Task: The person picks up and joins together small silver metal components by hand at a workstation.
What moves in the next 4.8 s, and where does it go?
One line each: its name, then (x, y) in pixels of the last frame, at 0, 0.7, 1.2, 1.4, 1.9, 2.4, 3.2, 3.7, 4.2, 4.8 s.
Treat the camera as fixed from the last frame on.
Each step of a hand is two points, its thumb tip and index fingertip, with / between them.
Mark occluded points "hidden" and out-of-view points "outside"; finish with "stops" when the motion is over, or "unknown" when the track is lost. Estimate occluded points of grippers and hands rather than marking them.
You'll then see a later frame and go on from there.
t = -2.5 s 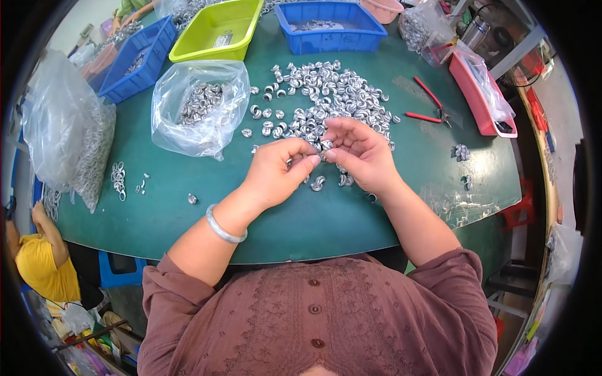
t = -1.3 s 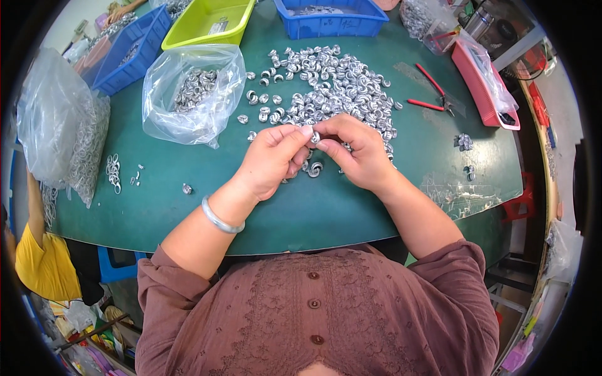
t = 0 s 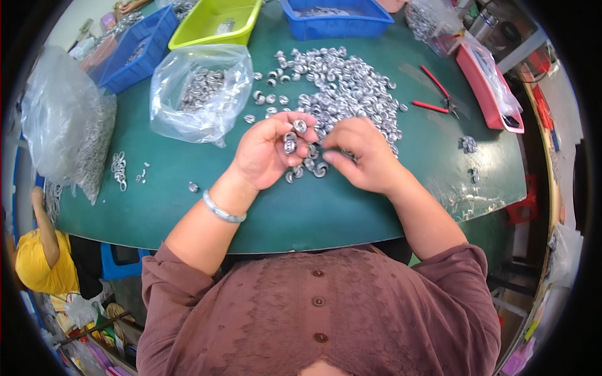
small silver metal component: hidden (338, 149) (334, 147) (332, 146) (331, 144) (328, 140) (327, 138) stops
left hand: (293, 121)/(315, 123) (332, 147)/(331, 143) (331, 142)/(329, 150) (329, 143)/(328, 150) (328, 140)/(326, 146) (322, 138)/(325, 140) (320, 141)/(322, 137) (320, 142)/(322, 134) (319, 141)/(322, 137) (313, 130)/(315, 141)
right hand: (333, 156)/(329, 147) (338, 158)/(337, 146) (335, 155)/(333, 143) (333, 154)/(331, 142) (333, 154)/(336, 143) (336, 148)/(335, 143) (336, 145)/(334, 141) (337, 146)/(338, 140) (336, 145)/(334, 137) (333, 139)/(324, 131)

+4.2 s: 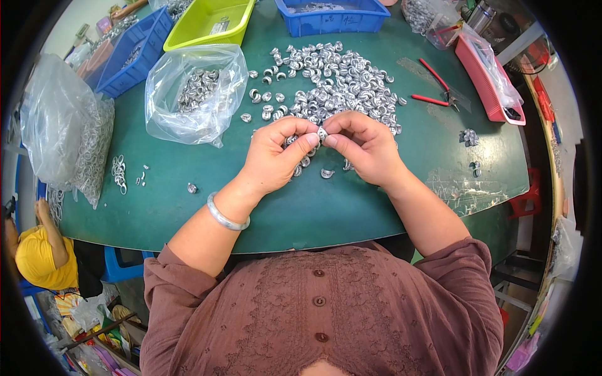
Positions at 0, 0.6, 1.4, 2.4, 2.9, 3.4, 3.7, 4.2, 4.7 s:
handful of silver metal components: (290, 140) (292, 146) (295, 155) (291, 150) (293, 152) (287, 144) (288, 138) (295, 158) (297, 158)
small silver metal component: (322, 133) (319, 135) (316, 139) (304, 123) (307, 131) hidden hidden hidden hidden
left hand: (315, 138)/(318, 134) (309, 127)/(311, 138) (310, 128)/(315, 149) (293, 117)/(312, 136) (297, 123)/(321, 134) (295, 117)/(307, 122) (317, 135)/(316, 130) (306, 127)/(314, 137) (307, 128)/(317, 137)
right hand: (332, 141)/(329, 134) (329, 136)/(319, 127) (324, 133)/(318, 133) (325, 148)/(323, 137) (327, 157)/(324, 156) (335, 134)/(332, 130) (332, 140)/(328, 132) (329, 142)/(325, 129) (327, 140)/(321, 126)

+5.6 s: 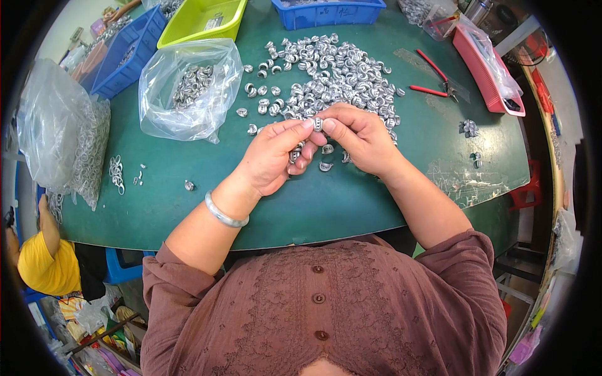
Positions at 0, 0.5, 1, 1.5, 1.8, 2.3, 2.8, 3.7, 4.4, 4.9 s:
phone in clear plastic bag: (487, 52) (487, 52) (487, 52) (487, 52) (487, 52) (487, 52) (487, 52) (487, 52) (487, 52) (473, 43)
handful of silver metal components: (295, 153) (297, 154) (298, 154) (293, 144) (293, 143) (282, 125) (204, 75) hidden hidden hidden
small silver metal component: (318, 124) (316, 125) (318, 128) (301, 120) (300, 121) hidden hidden hidden hidden hidden
left hand: (308, 123)/(318, 141) (307, 122)/(313, 129) (309, 124)/(322, 140) (292, 113)/(312, 133) (291, 113)/(313, 132) (275, 102)/(301, 113) (200, 77)/(198, 66) (294, 145)/(299, 148) (258, 209)/(254, 204) (238, 221)/(238, 213)
right hand: (327, 124)/(316, 122) (324, 130)/(320, 125) (319, 138)/(324, 125) (319, 140)/(318, 117) (322, 140)/(314, 117) (335, 125)/(330, 109) (335, 152)/(332, 146) (307, 155)/(306, 146) (443, 110)/(440, 101) (475, 59)/(490, 43)

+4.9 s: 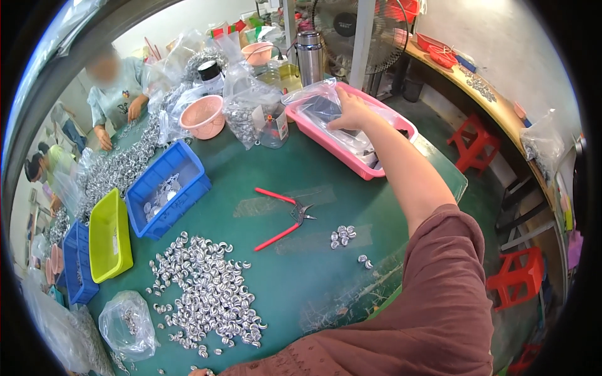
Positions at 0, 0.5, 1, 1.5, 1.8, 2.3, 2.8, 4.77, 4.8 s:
phone in clear plastic bag: (323, 106) (322, 105) (324, 100) (324, 101) (324, 101) (322, 105) (331, 115) stops
left hand: (210, 375)/(207, 371) outside/(209, 374) outside/(211, 374) outside/(212, 374) outside/(209, 372) (218, 373)/(212, 372) (222, 368)/(217, 367) (188, 336)/(189, 333) (188, 336)/(189, 333)
right hand: (331, 126)/(340, 85) (334, 126)/(342, 84) (338, 122)/(341, 80) (339, 119)/(341, 87) (336, 120)/(339, 87) (333, 121)/(336, 87) (298, 159)/(289, 135) (197, 334)/(194, 330) (197, 334)/(194, 330)

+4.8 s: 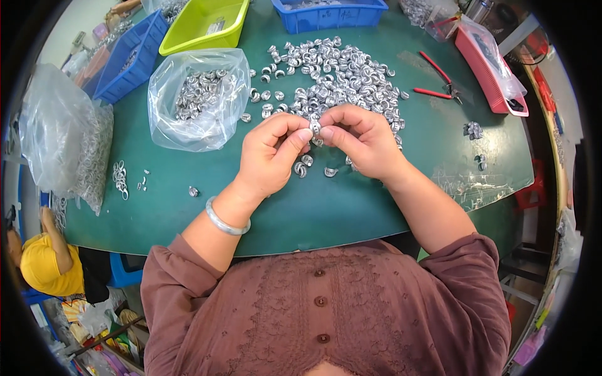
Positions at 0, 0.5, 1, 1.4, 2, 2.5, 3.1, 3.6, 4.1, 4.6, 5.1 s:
small silver metal component: (315, 127) (310, 129) (311, 129) (302, 123) (302, 125) (288, 120) hidden hidden hidden hidden hidden
small silver metal component: hidden hidden hidden hidden hidden (316, 140) (318, 133) (315, 128) (316, 131) (318, 137) (308, 126)
left hand: (305, 134)/(309, 129) (301, 124)/(305, 136) (301, 124)/(307, 139) (292, 120)/(311, 131) (294, 123)/(317, 124) (286, 119)/(302, 105) (313, 142)/(312, 133) (309, 137)/(309, 135) (308, 129)/(312, 136) (311, 131)/(314, 143) (301, 125)/(308, 132)
right hand: (326, 133)/(321, 127) (320, 136)/(313, 123) (319, 138)/(310, 127) (327, 129)/(315, 107) (332, 122)/(322, 107) (332, 141)/(325, 134) (324, 134)/(319, 125) (328, 130)/(317, 121) (325, 126)/(316, 117) (323, 130)/(314, 113) (338, 123)/(321, 101)

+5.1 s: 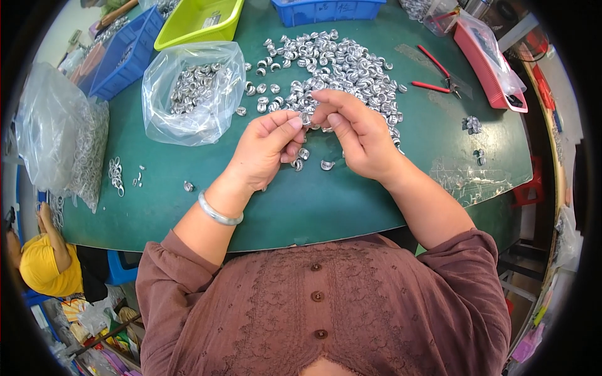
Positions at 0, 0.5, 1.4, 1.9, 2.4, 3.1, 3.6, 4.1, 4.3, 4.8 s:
small silver metal component: (305, 118) (300, 115) (271, 136) hidden hidden hidden hidden hidden hidden hidden
small silver metal component: hidden hidden (304, 153) (305, 152) (312, 123) stops
left hand: (297, 117)/(304, 124) (292, 116)/(306, 118) (275, 115)/(285, 96) (297, 124)/(302, 119) (299, 127)/(305, 118) (305, 128)/(307, 125) (304, 128)/(307, 120) (304, 128)/(306, 121) (302, 122)/(306, 125) (299, 120)/(300, 131)
right hand: (335, 115)/(317, 93) (336, 113)/(321, 94) (318, 158)/(311, 148) (317, 155)/(311, 151) (322, 128)/(315, 120) (322, 126)/(315, 121) (323, 126)/(316, 119) (323, 125)/(317, 119) (319, 124)/(316, 122) (318, 129)/(314, 126)

